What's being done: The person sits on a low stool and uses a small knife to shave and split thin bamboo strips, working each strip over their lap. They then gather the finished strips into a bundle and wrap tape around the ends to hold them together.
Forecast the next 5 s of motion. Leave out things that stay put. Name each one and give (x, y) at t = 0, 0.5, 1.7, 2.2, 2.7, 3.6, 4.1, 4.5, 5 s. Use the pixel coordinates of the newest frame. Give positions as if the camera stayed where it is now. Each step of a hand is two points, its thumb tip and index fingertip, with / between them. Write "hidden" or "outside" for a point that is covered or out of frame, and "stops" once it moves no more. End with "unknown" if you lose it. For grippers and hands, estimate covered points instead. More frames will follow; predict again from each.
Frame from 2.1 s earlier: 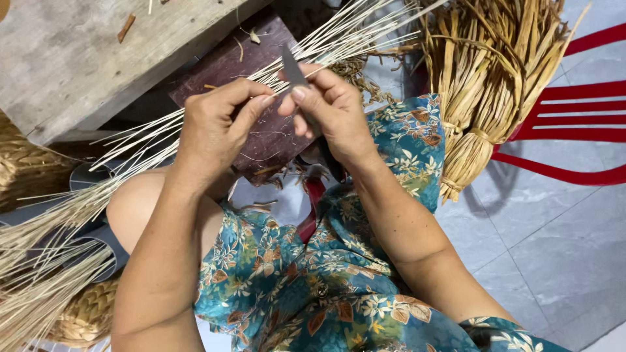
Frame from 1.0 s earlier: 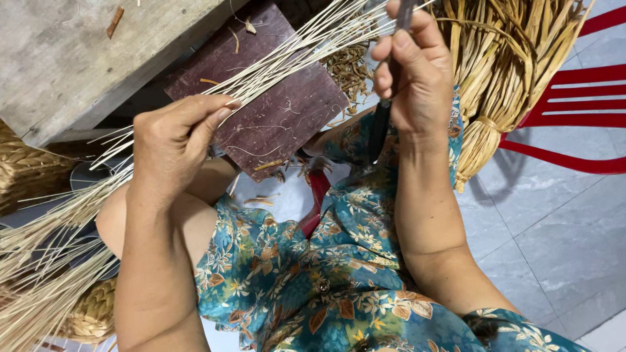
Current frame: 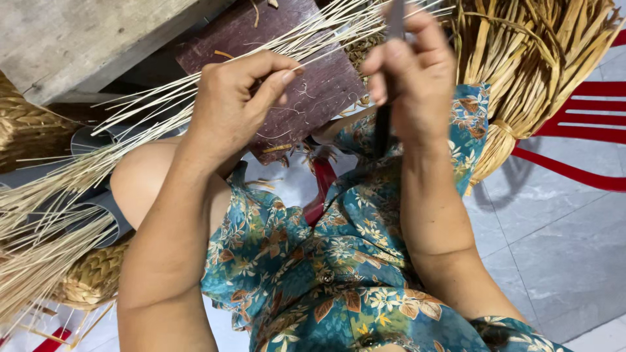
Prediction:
black-handled knife: (389, 73) (385, 73) (347, 91) (359, 82) (349, 83) (362, 86) (325, 103) (419, 76) (335, 98)
thin bamboo strip: (352, 43) (340, 40) (319, 54) (314, 53) (320, 61) (322, 54) (318, 57) (310, 53) (310, 53)
left hand: (290, 70)/(297, 65) (285, 65)/(293, 60) (291, 69)/(300, 61) (275, 72)/(281, 71) (289, 78)/(298, 65) (289, 74)/(291, 70) (283, 77)/(287, 76) (270, 75)/(272, 77) (271, 69)/(275, 66)
right hand: (391, 41)/(389, 21) (376, 55)/(389, 7) (343, 68)/(345, 37) (360, 57)/(360, 37) (354, 59)/(349, 38) (366, 59)/(368, 33) (319, 86)/(314, 65) (448, 6)/outside (324, 79)/(323, 41)

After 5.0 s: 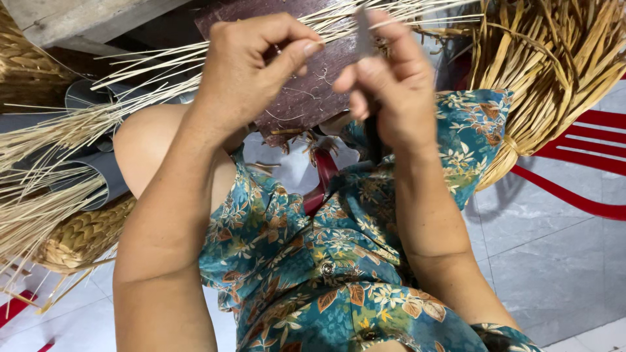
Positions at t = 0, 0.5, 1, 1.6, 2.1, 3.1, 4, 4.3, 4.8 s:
black-handled knife: (369, 84) (436, 73) (377, 82) (377, 87) (359, 94) (387, 82) (346, 96) (417, 73) (400, 76)
thin bamboo strip: (354, 31) (355, 31) (353, 37) (352, 37) (337, 25) (358, 32) (366, 37) (362, 33) (367, 31)
left hand: (312, 42)/(315, 39) (310, 45)/(310, 44) (309, 54)/(313, 53) (313, 53)/(310, 53) (296, 39)/(296, 36) (307, 54)/(315, 49) (305, 55)/(305, 54) (300, 49)/(301, 51) (287, 50)/(287, 62)
right hand: (363, 62)/(367, 22) (451, 27)/outside (373, 58)/(380, 19) (374, 62)/(388, 7) (347, 75)/(387, 6) (372, 55)/(375, 12) (346, 75)/(345, 43) (428, 30)/outside (409, 36)/(409, 12)

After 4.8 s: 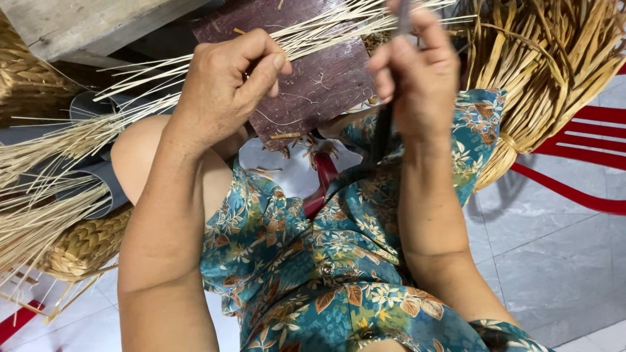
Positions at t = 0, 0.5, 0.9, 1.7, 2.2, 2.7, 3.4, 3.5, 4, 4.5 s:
black-handled knife: (392, 78) (369, 84) (371, 76) (349, 91) (362, 84) (382, 78) (341, 92) (352, 88) (366, 86) (423, 76)
thin bamboo strip: (357, 35) (345, 37) (347, 22) (339, 32) (338, 34) (342, 23) (348, 31) (352, 30) (346, 36) (343, 29)
left hand: (280, 56)/(281, 68) (264, 48)/(269, 60) (258, 17)/outside (315, 39)/(321, 39) (310, 39)/(316, 39) (305, 38)/(307, 34) (306, 53)/(314, 47) (302, 54)/(308, 49) (288, 59)/(294, 46) (257, 49)/(267, 44)
right hand: (399, 39)/(398, 16) (367, 51)/(369, 26) (371, 45)/(377, 15) (343, 65)/(371, 2) (366, 58)/(385, 17) (388, 55)/(413, 9) (334, 65)/(332, 27) (346, 60)/(346, 20) (363, 53)/(366, 16) (445, 26)/(452, 5)

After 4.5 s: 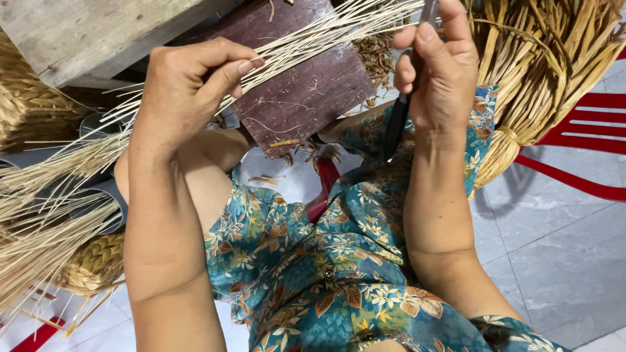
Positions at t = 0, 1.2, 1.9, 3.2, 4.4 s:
black-handled knife: (411, 76) (460, 64) (451, 69) (505, 63) (453, 68)
thin bamboo strip: (328, 37) (365, 24) hidden hidden hidden
bundle of pale bamboo strips: (282, 54) (259, 65) (250, 73) (89, 91) hidden
left hand: (246, 62)/(255, 57) (307, 48)/(303, 42) (285, 66)/(270, 46) (110, 67)/(122, 65) outside
right hand: (427, 26)/(433, 5) (503, 10)/outside (484, 22)/(485, 4) (560, 15)/outside (489, 19)/outside

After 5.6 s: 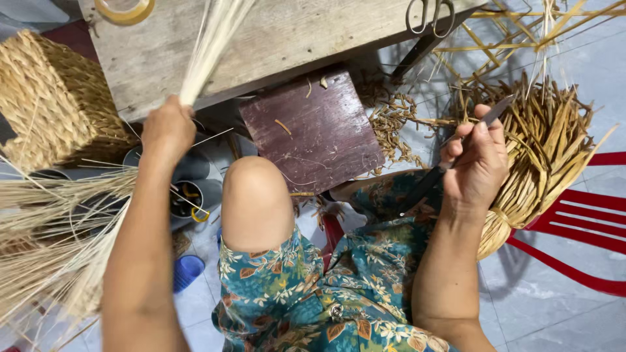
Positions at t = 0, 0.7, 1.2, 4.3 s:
black-handled knife: (458, 154) (456, 153) (437, 157) (316, 131)
bundle of pale bamboo strips: (178, 112) (211, 121) (115, 188) (82, 96)
left hand: (185, 100)/(180, 102) (219, 112)/(219, 116) (116, 182)/(130, 178) (83, 82)/(100, 78)
right hand: (486, 126)/(487, 112) (482, 128)/(483, 113) (455, 126)/(453, 113) outside

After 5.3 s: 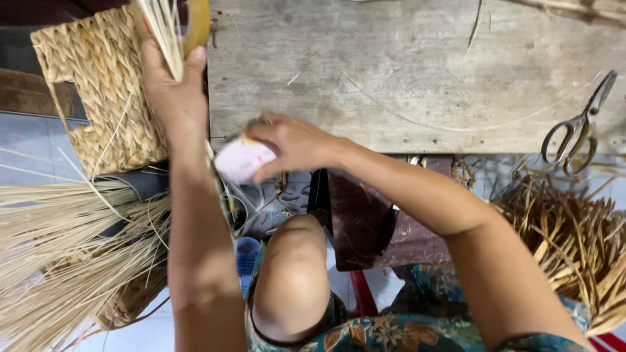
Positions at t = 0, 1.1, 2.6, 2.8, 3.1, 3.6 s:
bundle of pale bamboo strips: (181, 83) (402, 119) (349, 91) (351, 89) (352, 92) (371, 109)
pink scrub brush: (245, 158) (469, 117) hidden outside outside (603, 64)
thin curved bamboo strip: (465, 129) (465, 129) (391, 100) (393, 98) (389, 104) (400, 125)
left hand: (204, 52)/(183, 39) (415, 130)/(411, 116) (373, 84)/(373, 87) (373, 83)/(374, 87) (376, 82)/(373, 92) (402, 102)/(391, 109)
right hand: (257, 158)/(250, 105) (465, 116)/(455, 107) unknown

